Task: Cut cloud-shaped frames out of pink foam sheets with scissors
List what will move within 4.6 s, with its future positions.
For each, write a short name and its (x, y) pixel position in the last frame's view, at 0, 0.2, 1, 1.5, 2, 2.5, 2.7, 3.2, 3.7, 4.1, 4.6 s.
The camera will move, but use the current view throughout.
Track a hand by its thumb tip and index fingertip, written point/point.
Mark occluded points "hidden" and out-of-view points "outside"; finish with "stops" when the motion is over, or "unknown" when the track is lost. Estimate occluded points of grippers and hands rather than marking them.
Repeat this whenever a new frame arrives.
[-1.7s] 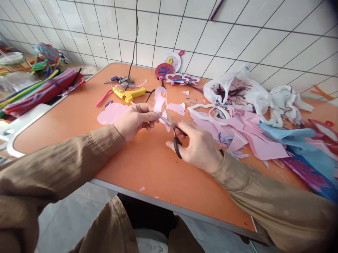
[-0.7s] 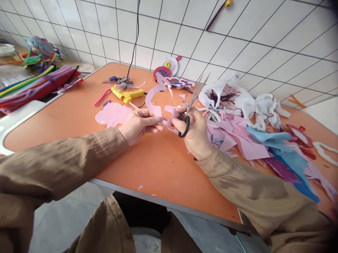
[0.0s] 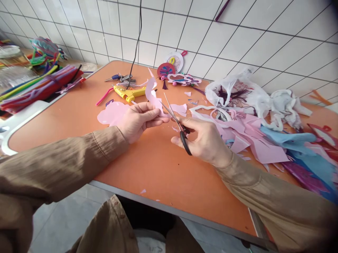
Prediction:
pink foam cloud-shaped frame: (154, 98) (156, 100) (160, 100) (160, 100) (157, 100) (155, 100) (154, 100) (156, 99) (151, 102) stops
left hand: (164, 110)/(159, 113) (164, 109)/(157, 111) (171, 115)/(160, 114) (171, 115)/(161, 114) (170, 116)/(163, 115) (171, 115)/(162, 119) (171, 115)/(162, 119) (168, 113)/(165, 115) (170, 115)/(165, 117) (171, 114)/(165, 119) (170, 113)/(165, 114)
right hand: (169, 138)/(169, 126) (170, 138)/(170, 123) (172, 134)/(171, 119) (172, 132)/(172, 119) (172, 130)/(172, 118) (171, 129)/(172, 117) (170, 129)/(172, 117) (169, 133)/(172, 121) (168, 132)/(172, 123) (168, 134)/(171, 120) (168, 133)/(171, 118)

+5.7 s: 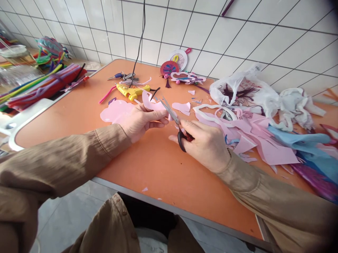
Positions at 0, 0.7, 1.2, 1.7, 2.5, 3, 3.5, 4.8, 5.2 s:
pink foam cloud-shaped frame: (151, 105) (151, 104) (152, 105) (153, 104) (152, 106) (156, 105) (162, 105) (164, 108) (160, 110)
left hand: (176, 112)/(167, 116) (170, 110)/(164, 113) (174, 114)/(168, 116) (175, 116)/(170, 117) (176, 115)/(169, 119) (173, 113)/(167, 116) (170, 115)/(165, 118) (175, 121)/(162, 116) (176, 127)/(169, 123)
right hand: (172, 132)/(174, 119) (172, 134)/(175, 128) (174, 131)/(175, 117) (170, 132)/(174, 121) (169, 133)/(174, 127) unknown

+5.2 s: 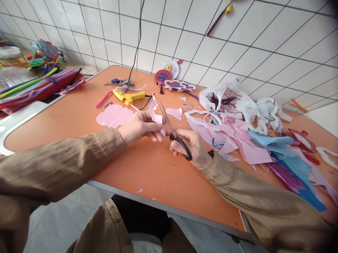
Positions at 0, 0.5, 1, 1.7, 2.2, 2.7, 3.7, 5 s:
left hand: (169, 130)/(163, 127) (172, 125)/(158, 130) (164, 123)/(157, 128) (175, 129)/(158, 131) (173, 128)/(159, 131) (171, 124)/(160, 129) (171, 126)/(163, 131) (172, 127)/(160, 130)

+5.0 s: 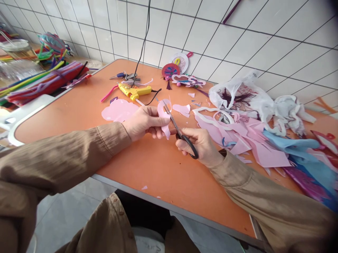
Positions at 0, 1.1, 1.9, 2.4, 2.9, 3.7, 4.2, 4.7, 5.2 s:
black-handled scissors: (178, 131) (179, 132) (178, 132) (178, 133) (178, 133) (178, 132) (179, 132) (187, 123) (186, 120)
pink foam cloud-shaped frame: (164, 116) (164, 116) (164, 117) (163, 117) (163, 118) (163, 118) (164, 118) (159, 106) (163, 64)
left hand: (180, 124)/(167, 126) (179, 125)/(165, 126) (172, 123)/(165, 127) (170, 122)/(165, 126) (170, 122)/(165, 126) (168, 118)/(159, 123) (170, 119)/(160, 123) (164, 105)/(158, 108) (166, 69)/(156, 71)
right hand: (169, 143)/(168, 139) (172, 144)/(168, 139) (171, 145)/(168, 140) (170, 144)/(169, 141) (170, 145)/(169, 141) (169, 144)/(167, 141) (172, 143)/(169, 139) (174, 133)/(174, 124) (183, 126)/(188, 123)

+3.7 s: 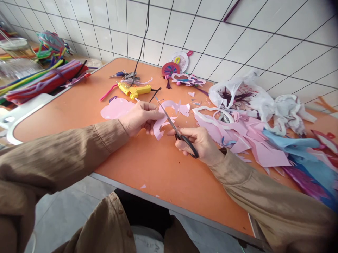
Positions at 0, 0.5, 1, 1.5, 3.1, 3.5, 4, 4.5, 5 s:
black-handled scissors: (177, 131) (178, 131) (186, 123) (186, 119) (185, 124) stops
pink foam cloud-shaped frame: (162, 117) (163, 117) (158, 104) (162, 63) (207, 88) (194, 88) (196, 87) (190, 90) (188, 92)
left hand: (167, 117)/(158, 122) (169, 118)/(159, 122) (163, 103)/(157, 107) (165, 67)/(155, 69) (200, 80)/(199, 82) (216, 44)/(199, 82) (199, 73)/(195, 78) (208, 54)/(192, 77) (197, 69)/(190, 81)
right hand: (168, 143)/(167, 140) (171, 142)/(168, 138) (173, 132)/(174, 123) (182, 125)/(188, 123) (196, 96)/(197, 98) (200, 86)/(204, 90) (208, 81)/(204, 86) (213, 74)/(204, 91) (215, 75)/(205, 92)

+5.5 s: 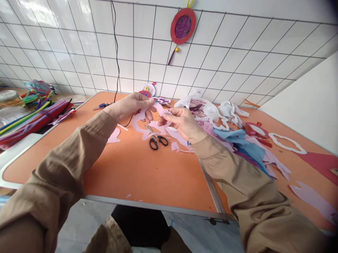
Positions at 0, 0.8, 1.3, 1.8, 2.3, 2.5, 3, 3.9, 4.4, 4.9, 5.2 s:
black-handled scissors: (156, 137) (156, 137) (156, 137) (156, 137) (156, 137) (156, 137) (156, 137) (156, 137) (154, 137) (155, 134) (157, 130)
pink foam cloud-shaped frame: (151, 117) (154, 115) (156, 114) (160, 111) (160, 117) (158, 115) (159, 120) (159, 108) (149, 100) (151, 99) (140, 112)
left hand: (157, 99)/(153, 112) (154, 108)/(150, 114) (149, 87)/(151, 108) (151, 99)/(153, 107) (154, 114)/(151, 119) (156, 114)/(153, 120) (160, 112)/(154, 118) (157, 109)/(154, 111) (149, 99)/(144, 103) (143, 107)/(142, 106) (141, 114)/(137, 116)
right hand: (159, 114)/(162, 119) (162, 107)/(166, 113) (162, 109)/(167, 115) (164, 110)/(168, 114) (165, 108)/(169, 112) (165, 107)/(166, 113) (165, 109)/(166, 113) (165, 119)/(161, 113) (156, 142)/(156, 142) unknown

